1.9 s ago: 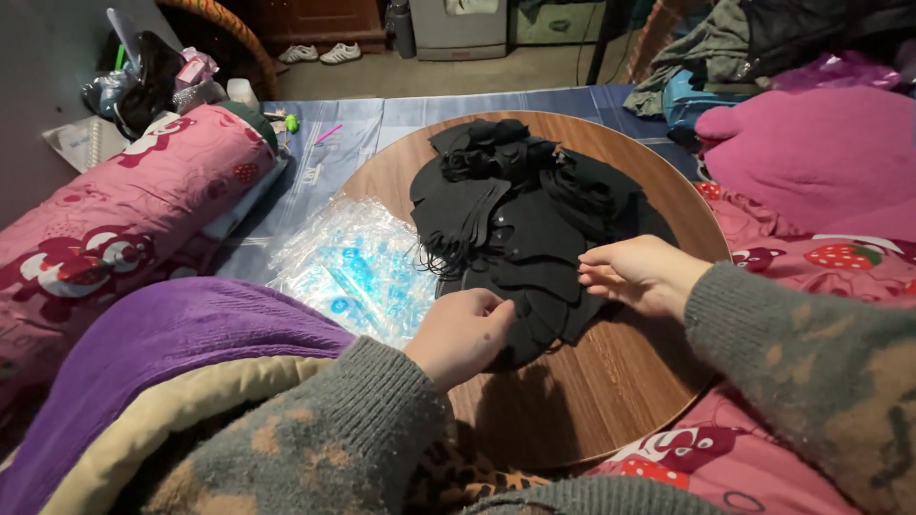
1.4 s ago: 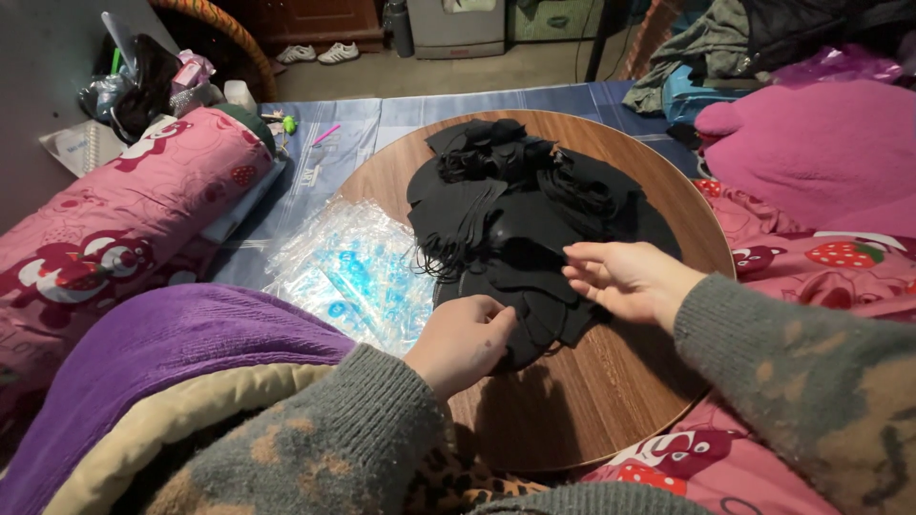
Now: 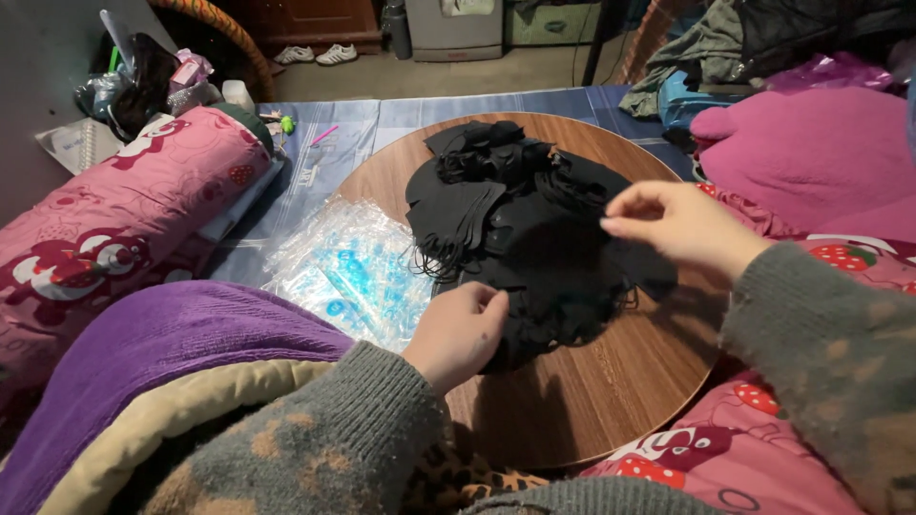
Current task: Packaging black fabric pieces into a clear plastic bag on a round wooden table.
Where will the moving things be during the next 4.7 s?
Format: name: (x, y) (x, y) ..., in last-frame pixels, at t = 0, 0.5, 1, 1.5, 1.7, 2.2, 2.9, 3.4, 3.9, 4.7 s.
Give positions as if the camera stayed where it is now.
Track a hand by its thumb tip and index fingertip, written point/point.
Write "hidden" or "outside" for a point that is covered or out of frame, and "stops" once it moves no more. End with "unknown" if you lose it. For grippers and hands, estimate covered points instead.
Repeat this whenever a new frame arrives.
black fabric mask: (558, 265) (540, 292) (534, 280) (510, 280) (478, 281) (506, 282) (492, 260) (501, 267) (515, 279) (470, 255)
black fabric mask: hidden hidden hidden (564, 264) (561, 265) (560, 273) (542, 248) (527, 266) hidden hidden
left hand: (502, 293)/(498, 303) (557, 266)/(559, 301) (517, 276)/(526, 292) (495, 279)/(502, 292) (482, 275)/(492, 283) (508, 253)/(531, 297) (506, 240)/(528, 264) (508, 245)/(528, 278) (535, 283)/(532, 307) (443, 233)/(471, 253)
right hand: (613, 226)/(612, 214) (532, 222)/(529, 217) (590, 295)/(614, 259) (591, 293)/(616, 273) (592, 242)/(611, 224) (565, 224)/(565, 208) (555, 212)/(557, 195) (529, 235)/(528, 201) (511, 255)/(496, 201) (573, 237)/(567, 216)

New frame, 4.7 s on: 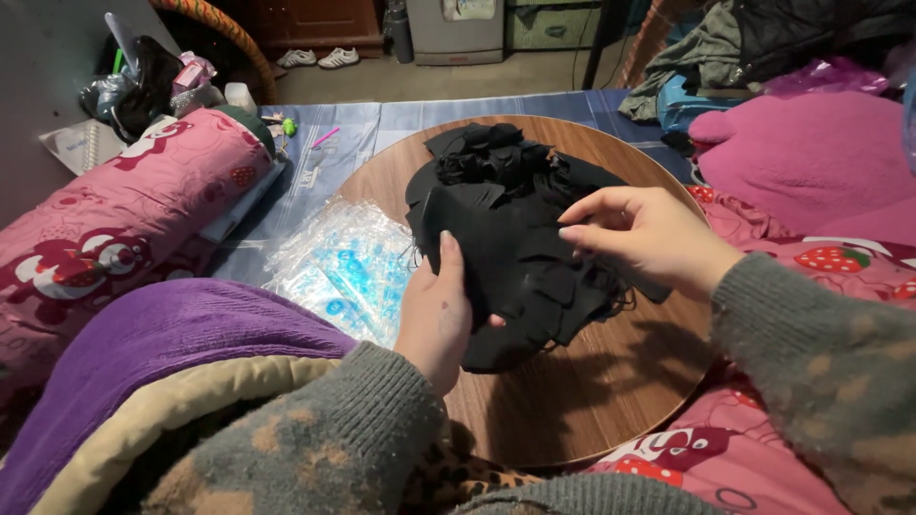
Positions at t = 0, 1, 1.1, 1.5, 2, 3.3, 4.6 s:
black fabric mask: (469, 255) (483, 269) (483, 271) (491, 273) (489, 261) (479, 270) (499, 277)
stack of black fabric masks: (581, 183) (581, 183) (574, 197) (574, 202) (589, 239) (573, 245) (573, 245)
black fabric mask: hidden hidden hidden hidden hidden (590, 238) (542, 268)
left hand: (443, 232)/(471, 253) (467, 247)/(486, 267) (467, 248)/(487, 269) (470, 248)/(491, 272) (472, 244)/(492, 266) (461, 248)/(481, 272) (474, 224)/(530, 264)
right hand: (573, 238)/(566, 217) (586, 231)/(594, 189) (578, 236)/(576, 206) (560, 239)/(575, 208) (594, 244)/(617, 237) (581, 281)/(619, 254) (538, 232)/(532, 184)

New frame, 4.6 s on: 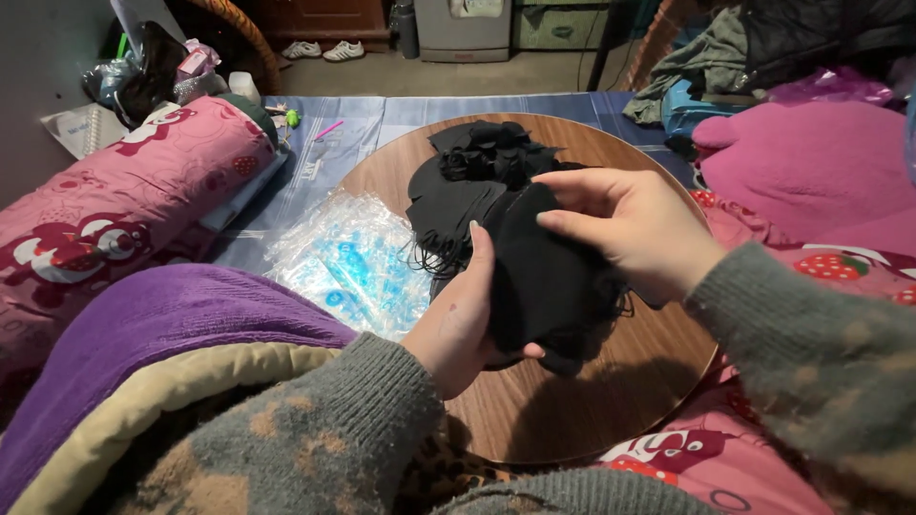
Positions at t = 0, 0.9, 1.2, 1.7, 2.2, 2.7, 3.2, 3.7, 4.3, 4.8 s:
black fabric mask: (504, 272) (528, 295) (526, 287) (485, 261) (484, 267) (486, 267) (492, 270) (522, 289) (528, 297) (529, 296)
black fabric mask: (547, 265) (545, 299) (540, 294) hidden hidden hidden hidden hidden hidden hidden
black fabric mask: hidden hidden hidden hidden (592, 239) (595, 231) (561, 242) (565, 289) (554, 290) (546, 300)
left hand: (481, 218)/(534, 260) (545, 283)/(540, 296) (522, 257)/(530, 284) (460, 237)/(474, 255) (465, 243)/(479, 264) (470, 243)/(482, 264) (480, 238)/(513, 266) (527, 255)/(566, 306) (527, 278)/(544, 299) (512, 260)/(532, 304)
right hand: (544, 228)/(540, 180) (507, 248)/(497, 227) (514, 256)/(512, 199) (583, 254)/(600, 224) (585, 283)/(619, 257) (582, 242)/(612, 220) (606, 226)/(593, 178) (577, 294)/(554, 212) (557, 242)/(554, 179) (538, 270)/(521, 221)

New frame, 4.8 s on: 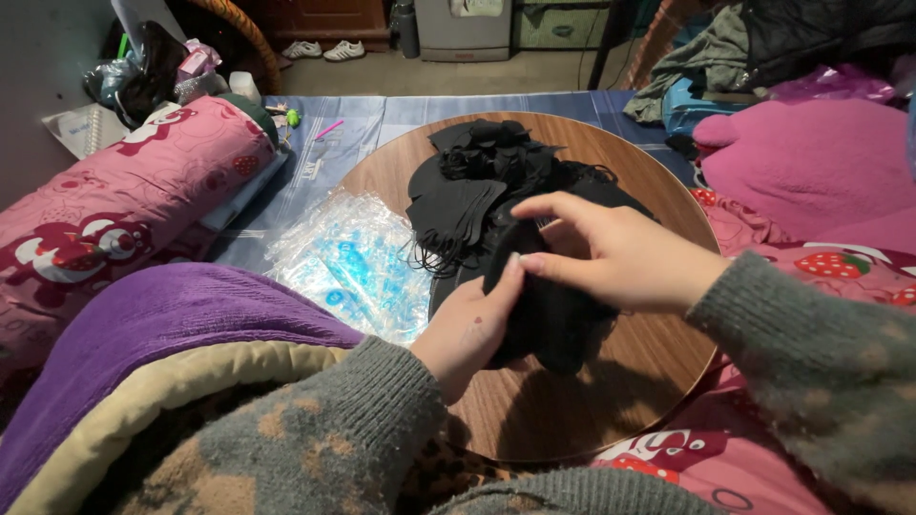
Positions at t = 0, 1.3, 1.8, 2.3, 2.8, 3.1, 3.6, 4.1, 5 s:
black fabric mask: (530, 293) (492, 269) (490, 270) (491, 271) (492, 270) (494, 270) (502, 266) (517, 279) (526, 281)
black fabric mask: hidden (589, 249) (582, 246) (582, 247) (584, 242) (585, 231) (560, 255) (540, 279) (537, 284)
left hand: (513, 257)/(532, 301) (462, 229)/(488, 272) (463, 229)/(491, 272) (465, 231)/(495, 274) (467, 231)/(491, 270) (468, 240)/(493, 275) (520, 249)/(529, 278) (526, 251)/(535, 279) (535, 268)/(531, 290)
right hand: (539, 267)/(522, 218) (594, 275)/(631, 241) (598, 268)/(624, 231) (593, 275)/(615, 234) (596, 273)/(620, 238) (605, 207)/(621, 176) (558, 212)/(568, 191) (535, 229)/(530, 200) (519, 238)/(518, 182)

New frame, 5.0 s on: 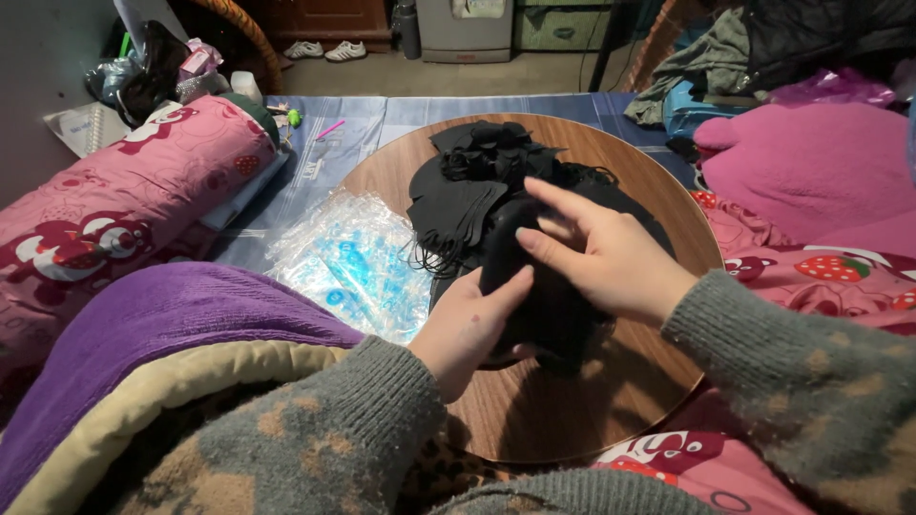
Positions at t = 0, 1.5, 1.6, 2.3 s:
black fabric mask: (527, 283) (505, 273) (506, 273) (516, 284)
left hand: (536, 270)/(532, 292) (485, 246)/(490, 266) (489, 246)/(494, 265) (505, 263)/(508, 284)
right hand: (520, 240)/(519, 184) (567, 278)/(562, 257) (568, 278)/(564, 258) (564, 292)/(559, 274)

